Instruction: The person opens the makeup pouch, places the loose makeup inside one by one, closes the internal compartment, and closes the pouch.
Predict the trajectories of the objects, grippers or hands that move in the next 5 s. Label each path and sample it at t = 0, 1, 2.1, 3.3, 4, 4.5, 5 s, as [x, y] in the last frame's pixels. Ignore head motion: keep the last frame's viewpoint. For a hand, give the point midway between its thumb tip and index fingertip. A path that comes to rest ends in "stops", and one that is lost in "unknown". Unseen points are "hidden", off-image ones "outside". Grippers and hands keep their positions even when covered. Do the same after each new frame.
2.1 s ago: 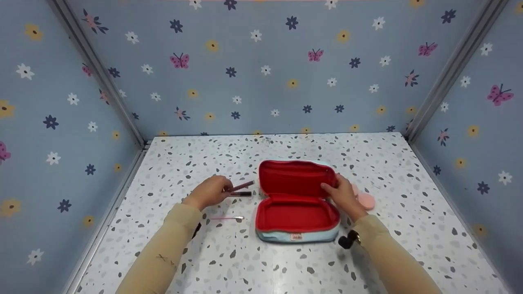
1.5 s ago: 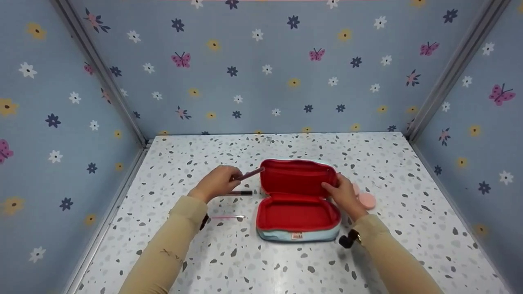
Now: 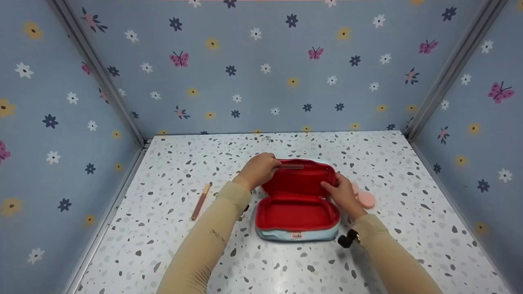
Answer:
brown makeup pencil with silver end: [288, 167] hidden [288, 181] [279, 189] stops
left hand: [274, 164] [283, 166] [285, 170] [249, 168] [236, 180] [234, 183] [232, 186]

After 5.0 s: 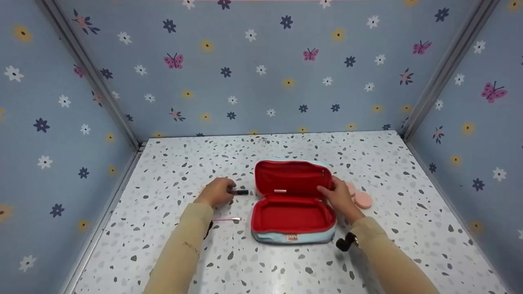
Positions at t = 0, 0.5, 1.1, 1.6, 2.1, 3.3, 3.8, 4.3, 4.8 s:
makeup pencil with black cap: [236, 192] [236, 191] [235, 183] [239, 177] [249, 170] [280, 170] [286, 171] hidden hidden
left hand: [229, 188] [228, 190] [228, 181] [231, 176] [244, 169] [272, 167] [278, 166] [281, 169] [284, 173]

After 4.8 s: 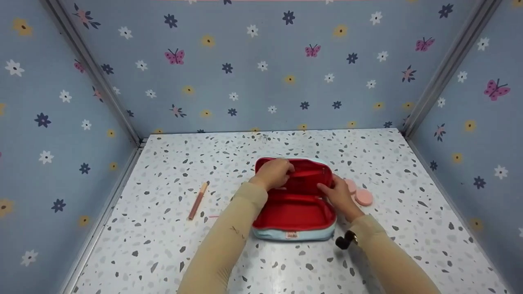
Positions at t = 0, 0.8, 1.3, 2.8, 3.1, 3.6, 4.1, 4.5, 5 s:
thin pink makeup brush: [214, 216] [214, 216] [214, 216] [214, 216] [214, 216] [214, 216] [225, 218] [227, 216] [228, 213]
left hand: [285, 170] [285, 170] [279, 167] [229, 192] [223, 198] [218, 208] stops

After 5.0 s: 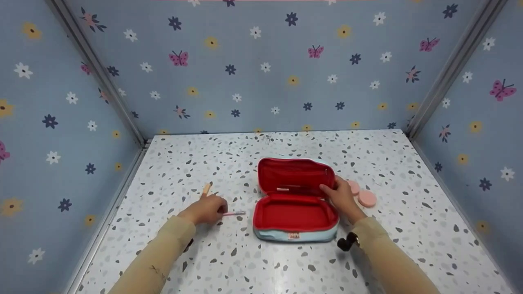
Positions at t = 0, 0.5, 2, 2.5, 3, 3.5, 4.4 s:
thin pink makeup brush: [230, 213] [232, 202] [248, 181] [258, 176] [266, 172] [277, 170] [292, 168]
left hand: [217, 211] [220, 202] [236, 181] [246, 176] [253, 171] [263, 168] [279, 164]

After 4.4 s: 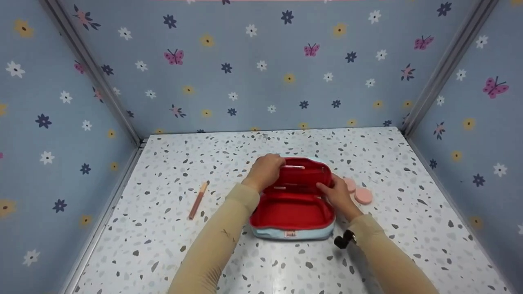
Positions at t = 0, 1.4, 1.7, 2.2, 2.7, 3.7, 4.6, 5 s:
thin pink makeup brush: [289, 166] [293, 180] stops
left hand: [276, 163] [279, 172] [280, 169] [270, 167] [252, 171] [219, 179] [198, 189] [194, 193]

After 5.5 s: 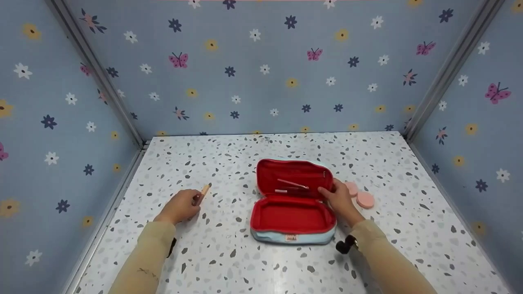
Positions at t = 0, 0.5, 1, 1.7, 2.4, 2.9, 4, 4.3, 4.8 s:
lip gloss tube with peach cap: [200, 198] [202, 196] [207, 191] [214, 183] [224, 174] [235, 171] [266, 169] [272, 169] [283, 169]
left hand: [195, 199] [196, 198] [201, 190] [209, 182] [218, 173] [230, 170] [258, 166] [263, 168] [274, 166]

